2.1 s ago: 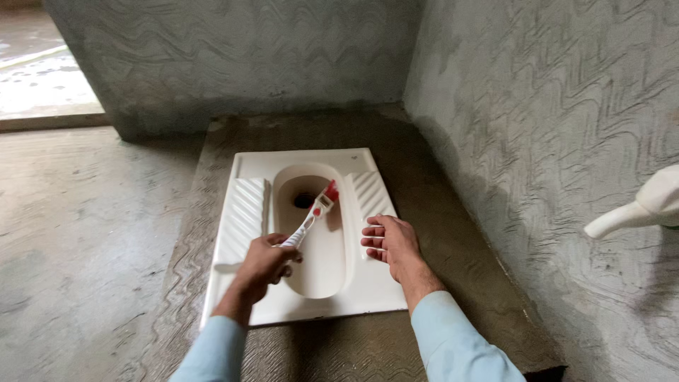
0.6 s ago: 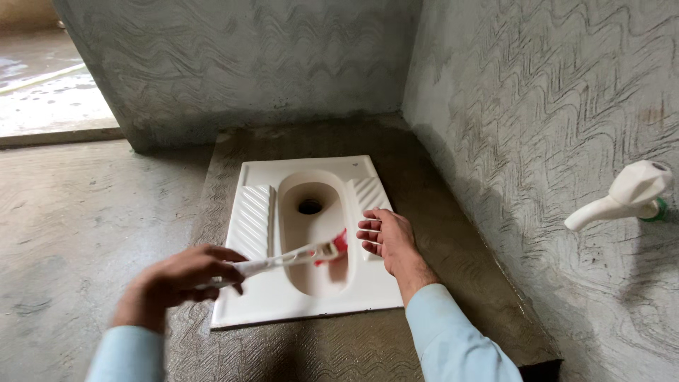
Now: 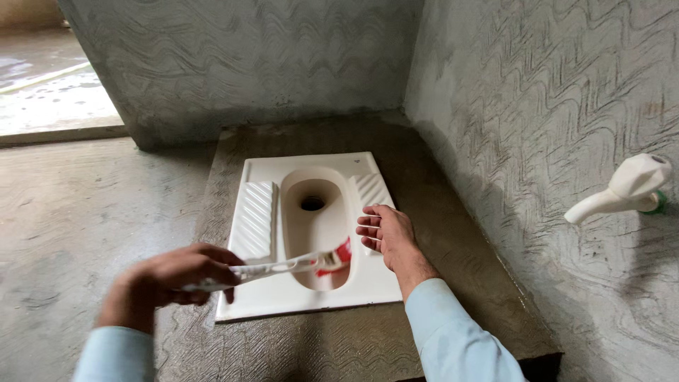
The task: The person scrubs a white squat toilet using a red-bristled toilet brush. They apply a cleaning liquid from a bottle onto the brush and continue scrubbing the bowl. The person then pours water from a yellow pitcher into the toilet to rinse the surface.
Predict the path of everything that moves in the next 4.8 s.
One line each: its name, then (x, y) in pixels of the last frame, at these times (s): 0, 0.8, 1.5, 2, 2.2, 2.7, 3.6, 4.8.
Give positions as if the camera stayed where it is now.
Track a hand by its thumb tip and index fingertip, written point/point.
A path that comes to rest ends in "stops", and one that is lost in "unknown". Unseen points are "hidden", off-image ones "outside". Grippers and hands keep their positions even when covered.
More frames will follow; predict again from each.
white toilet brush with red bristles: (274, 268) (313, 246) (328, 228) (337, 234) (333, 234) (331, 232) (336, 238) (329, 232)
left hand: (238, 275)/(248, 273) (296, 249)/(302, 263) (296, 214)/(313, 226) (296, 230)/(306, 231) (295, 230)/(304, 232) (287, 236)/(299, 236) (286, 239)/(297, 239) (294, 245)/(304, 244)
right hand: (376, 208)/(367, 213) (347, 235)/(342, 221) (315, 243)/(321, 230) (332, 213)/(333, 217) (348, 210)/(337, 211) (344, 236)/(339, 227) (329, 219)/(331, 214) (328, 247)/(330, 233)

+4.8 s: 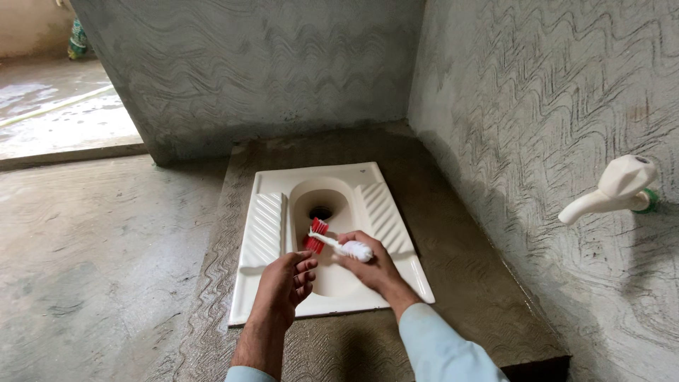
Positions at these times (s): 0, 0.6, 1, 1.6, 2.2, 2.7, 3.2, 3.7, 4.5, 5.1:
white toilet brush with red bristles: (335, 244) (341, 242) (340, 250) (325, 234) (342, 224) (332, 226) (328, 222) (332, 215) (320, 218) (322, 223)
left hand: (301, 257)/(311, 256) (299, 262)/(310, 261) (299, 265)/(308, 263) (301, 265)/(309, 265) (300, 268)/(310, 267) (298, 270)/(306, 269) (296, 276)/(306, 276) (296, 272)/(306, 271) (303, 271)/(313, 272) (308, 268)/(317, 268)
right hand: (334, 259)/(336, 245) (356, 261)/(344, 237) (349, 273)/(350, 257) (346, 258)/(342, 248) (349, 245)/(357, 239) (340, 232)/(339, 237) (339, 227)/(339, 224) (347, 213)/(345, 211) (321, 236)/(318, 237) (342, 250)/(329, 228)

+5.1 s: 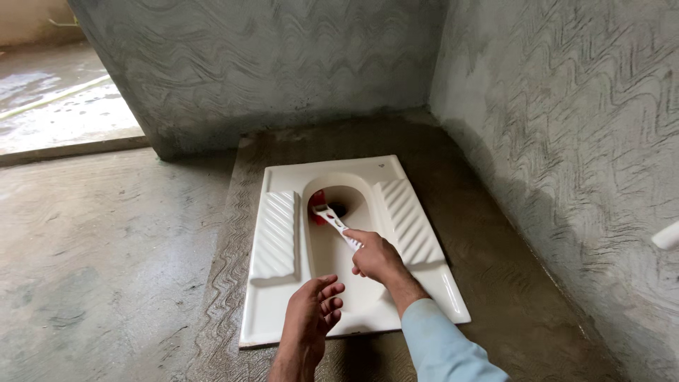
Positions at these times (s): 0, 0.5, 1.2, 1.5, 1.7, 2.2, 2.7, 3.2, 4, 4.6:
white toilet brush with red bristles: (339, 226) (340, 223) (344, 227) (365, 223) (365, 228) (369, 234) (367, 237) (387, 246) (360, 247) (355, 250)
right hand: (363, 258)/(346, 231) (352, 249)/(343, 232) (357, 245)/(354, 230) (380, 244)/(376, 226) (381, 253)/(370, 236) (388, 257)/(380, 240) (381, 258)/(383, 259) (411, 242)/(413, 245) (383, 263)/(373, 250) (374, 257)/(367, 251)

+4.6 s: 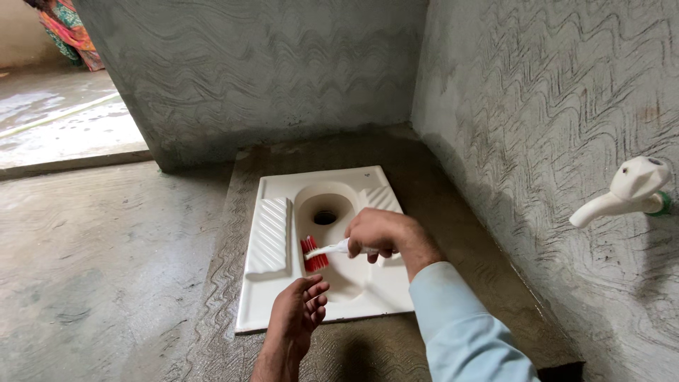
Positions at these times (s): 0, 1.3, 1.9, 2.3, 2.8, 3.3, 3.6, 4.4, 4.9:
white toilet brush with red bristles: (339, 247) (307, 211) (298, 220) (300, 220) (312, 224) (287, 233) (309, 226) (306, 229) (305, 230)
left hand: (309, 280)/(319, 279) (308, 283)/(317, 281) (303, 284)/(313, 282) (303, 284)/(312, 282) (309, 282)/(319, 279) (306, 281)/(317, 281) (302, 280)/(317, 281) (298, 278)/(321, 280) (295, 279)/(318, 281)
right hand: (356, 253)/(350, 249) (329, 222)/(326, 209) (319, 245)/(316, 227) (325, 250)/(320, 226) (340, 249)/(332, 226) (309, 272)/(306, 244) (334, 254)/(329, 229) (329, 258)/(324, 235) (327, 260)/(323, 235)

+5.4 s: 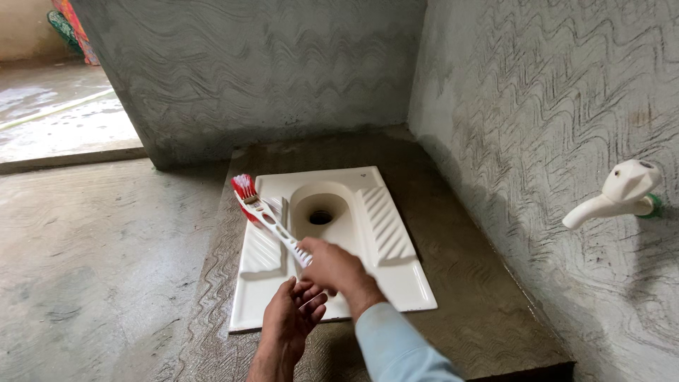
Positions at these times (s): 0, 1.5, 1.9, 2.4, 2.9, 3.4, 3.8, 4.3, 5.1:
white toilet brush with red bristles: (282, 235) (283, 240) (328, 240) (291, 245) (324, 247) (336, 248) (307, 261) (334, 263) (312, 267)
left hand: (290, 281)/(310, 285) (294, 277)/(313, 282) (294, 280)/(314, 283) (294, 279)/(314, 282) (297, 284)/(316, 287) (305, 288)/(325, 290) (312, 261)/(336, 262) (344, 253)/(372, 254) (324, 259)/(348, 260)
right hand: (306, 276)/(302, 248) (307, 283)/(305, 248) (377, 262)/(355, 234) (329, 281)/(310, 245) (378, 266)/(353, 240) (408, 264)/(376, 238) (376, 283)/(338, 254) (395, 246)/(381, 236) (375, 262)/(358, 244)

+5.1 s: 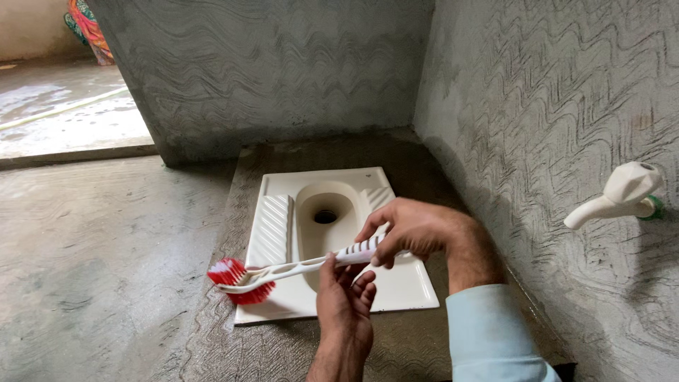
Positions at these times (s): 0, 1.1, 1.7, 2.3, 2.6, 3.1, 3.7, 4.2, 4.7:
white toilet brush with red bristles: (316, 264) (308, 278) (313, 278) (314, 279) (355, 271) (329, 267) (319, 243) (293, 249) (325, 252)
left hand: (328, 257)/(351, 258) (326, 268)/(350, 268) (335, 269)/(356, 270) (336, 267)/(359, 266) (376, 263)/(404, 264) (345, 260)/(371, 263) (321, 238)/(352, 244) (296, 255)/(318, 257) (331, 250)/(357, 261)
right hand: (379, 261)/(363, 243) (376, 274)/(354, 250) (390, 278)/(363, 252) (392, 274)/(363, 250) (433, 266)/(411, 241) (397, 271)/(376, 247) (350, 246)/(350, 233) (324, 286)/(319, 262) (367, 264)/(357, 247)

